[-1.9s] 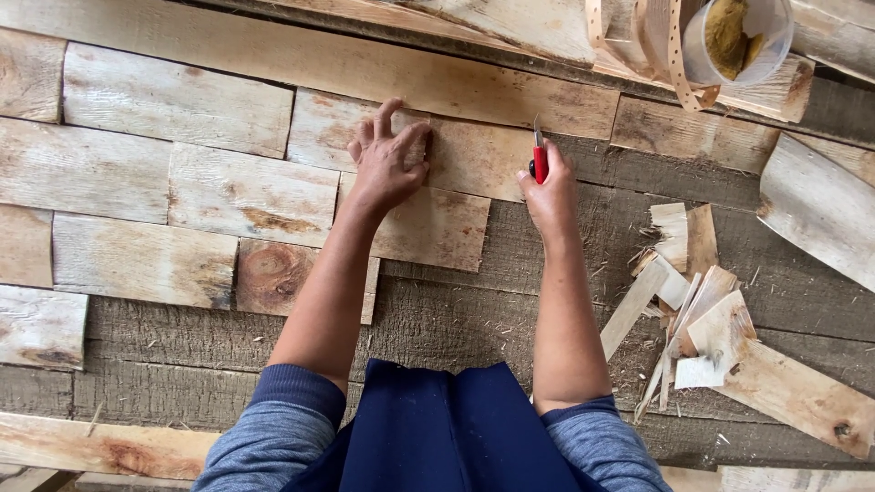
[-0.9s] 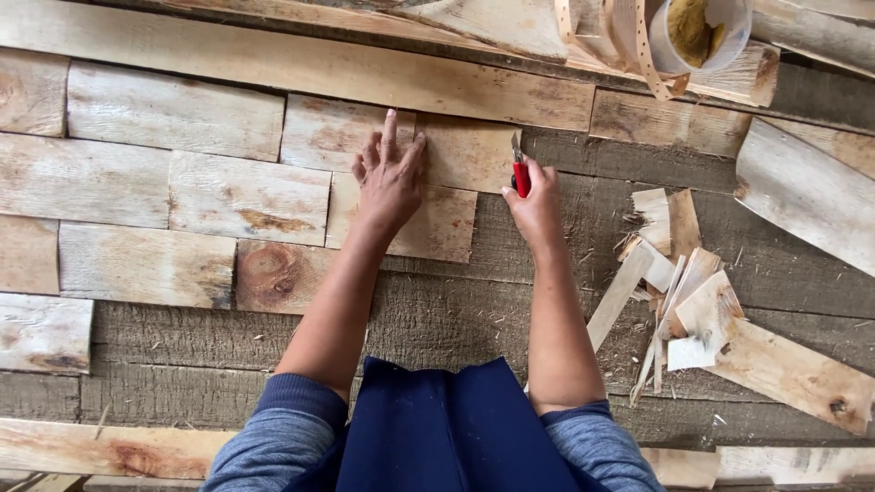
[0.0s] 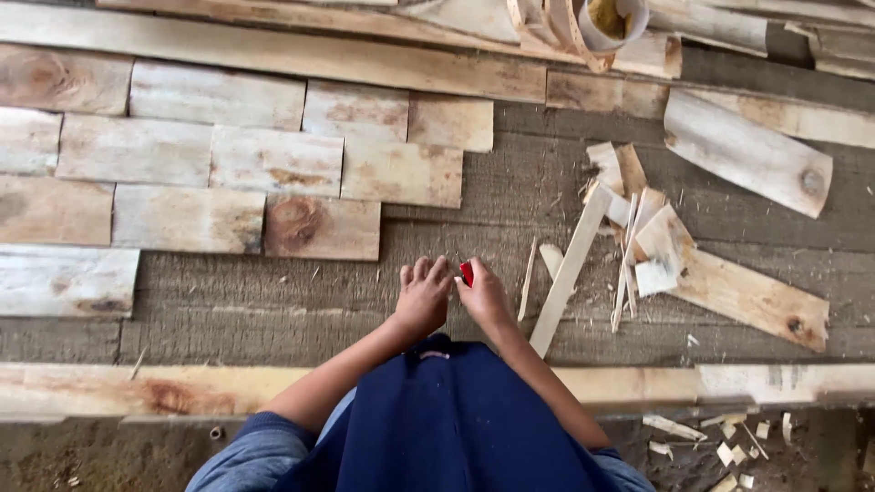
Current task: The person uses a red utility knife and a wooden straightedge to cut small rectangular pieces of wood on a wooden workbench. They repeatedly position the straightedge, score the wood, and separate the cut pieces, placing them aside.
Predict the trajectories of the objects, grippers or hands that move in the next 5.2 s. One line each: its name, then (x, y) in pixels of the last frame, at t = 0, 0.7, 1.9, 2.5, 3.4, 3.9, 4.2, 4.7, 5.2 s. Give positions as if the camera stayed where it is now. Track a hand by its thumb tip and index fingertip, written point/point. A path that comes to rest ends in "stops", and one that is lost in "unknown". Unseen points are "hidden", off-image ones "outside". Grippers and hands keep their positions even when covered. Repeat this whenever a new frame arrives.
red utility knife: (466, 272) (503, 328) (583, 297) (561, 282) (671, 292) (671, 363) (708, 306) (740, 279) (811, 264)
narrow wooden straightedge: (570, 271) (570, 271) (573, 264) (549, 257) (675, 257) stops
long tan wood slat with a dark knot: (748, 297) (748, 297) (748, 297) (748, 297) (748, 297) (748, 297) (748, 297) (763, 314) (815, 281)
left hand: (444, 299)/(450, 276) (463, 337)/(455, 305) (567, 342)/(563, 327) (571, 380)/(555, 373) (603, 393)/(606, 361) (603, 368)/(601, 356) (622, 360)/(613, 345) (676, 343)/(688, 311) (678, 332)/(678, 304)
right hand: (457, 278)/(465, 268) (500, 343)/(509, 326) (573, 314)/(590, 302) (548, 280)/(559, 276) (667, 302)/(671, 293) (677, 382)/(666, 361) (700, 318)/(713, 305) (731, 310)/(748, 275) (811, 271)/(818, 263)

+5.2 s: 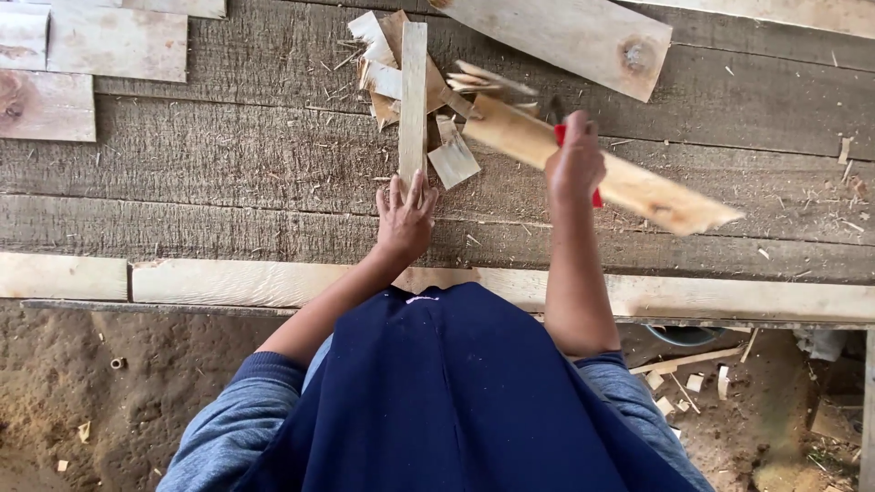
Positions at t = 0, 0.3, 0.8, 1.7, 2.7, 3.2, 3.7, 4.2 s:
red utility knife: (562, 135) (527, 145) (435, 135) (441, 162) (394, 202) (352, 224) (358, 223) (360, 223)
narrow wooden straightedge: (413, 116) (413, 116) (413, 116) (440, 124) (384, 136) (336, 154) stops
long tan wood slat with a dark knot: (599, 167) (546, 167) (392, 190) (299, 172) (253, 184) (243, 185) stops
left hand: (429, 222)/(435, 192) (459, 212)/(432, 166) (325, 199)/(338, 208) (206, 159)/(226, 163) (309, 147)/(315, 141) (342, 189)/(339, 154) (345, 200)/(346, 156) (344, 201)/(346, 156)
right hand: (564, 145)/(567, 133) (536, 154)/(528, 135) (424, 150)/(440, 138) (430, 182)/(456, 158) (369, 201)/(391, 183) (340, 227)/(363, 192) stops

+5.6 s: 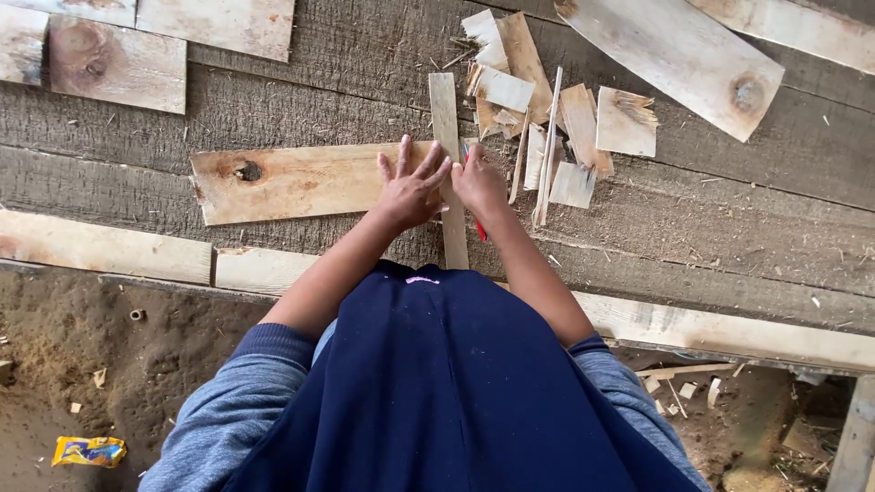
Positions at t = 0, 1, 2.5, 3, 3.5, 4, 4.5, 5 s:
red utility knife: (480, 228) (483, 281) (484, 239) (487, 289) (481, 237) (483, 225) (485, 242) (490, 284)
right hand: (454, 172)/(473, 159) (450, 230)/(470, 217) (444, 180)/(468, 183) (458, 239)/(476, 224) (464, 176)/(475, 168) (451, 164)/(470, 153) (451, 171)/(470, 182) (466, 228)/(470, 222)

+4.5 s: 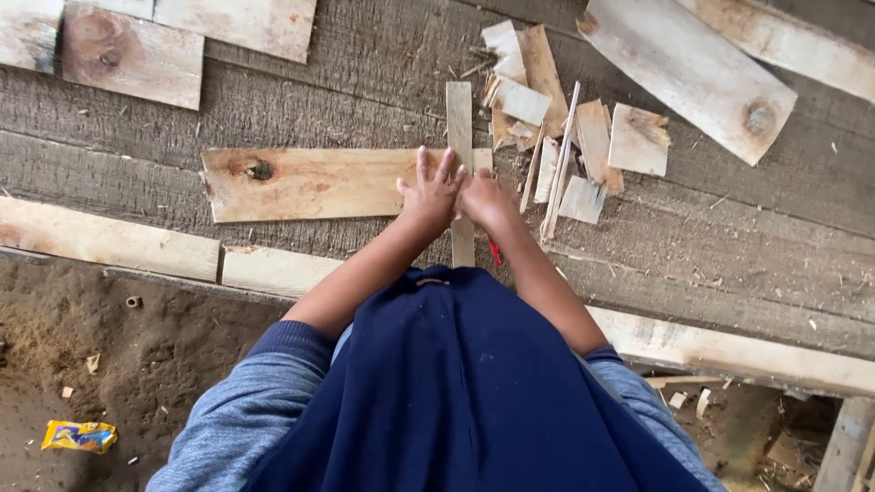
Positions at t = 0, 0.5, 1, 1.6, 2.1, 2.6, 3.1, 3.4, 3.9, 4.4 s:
red utility knife: (495, 251) (501, 297) (494, 241) (498, 230) (504, 292) (535, 219) (530, 275) stops
narrow wooden straightedge: (461, 175) (462, 182) (462, 178) (462, 175) (462, 181) (460, 187) (491, 167) (536, 174) stops
long tan wood slat with a dark knot: (347, 183) (347, 183) (347, 183) (347, 183) (347, 183) (347, 183) (349, 186) (367, 190) (368, 212) (372, 225)
left hand: (453, 215)/(461, 172) (452, 215)/(460, 171) (454, 212)/(461, 170) (454, 215)/(460, 172) (454, 216)/(461, 173) (432, 215)/(446, 161) (422, 215)/(446, 162) (435, 230)/(465, 169) (455, 193)/(434, 191) (466, 204)/(437, 201)
right hand: (464, 179)/(481, 190) (476, 237)/(480, 230) (469, 174)/(483, 167) (458, 170)/(481, 167) (475, 231)/(483, 223) (520, 212)/(534, 208) (485, 227)/(497, 207) (523, 194)/(530, 192) (523, 193)/(514, 204) (529, 209)/(516, 208)

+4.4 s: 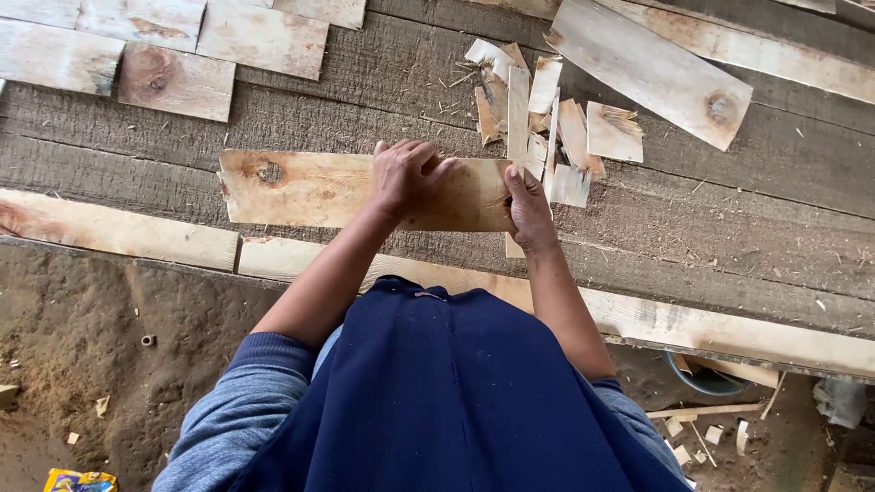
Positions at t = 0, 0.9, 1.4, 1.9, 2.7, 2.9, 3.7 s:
red utility knife: (512, 213) (512, 213) (512, 213) (489, 183) (456, 193) (456, 194) (480, 163)
narrow wooden straightedge: (518, 148) (524, 138) (450, 162) (451, 171) (448, 159) (448, 160) (449, 170)
long tan wood slat with a dark knot: (372, 191) (348, 185) stops
left hand: (453, 166)/(428, 167) (421, 158)/(410, 149) (453, 199)/(446, 161) (454, 206)/(445, 159) (442, 205)/(444, 158) stops
right hand: (510, 168)/(499, 172) (512, 198)/(530, 179) (455, 212)/(469, 207) (478, 208)/(487, 199) (442, 223)/(466, 200) (443, 224)/(466, 200) (465, 191)/(480, 188)

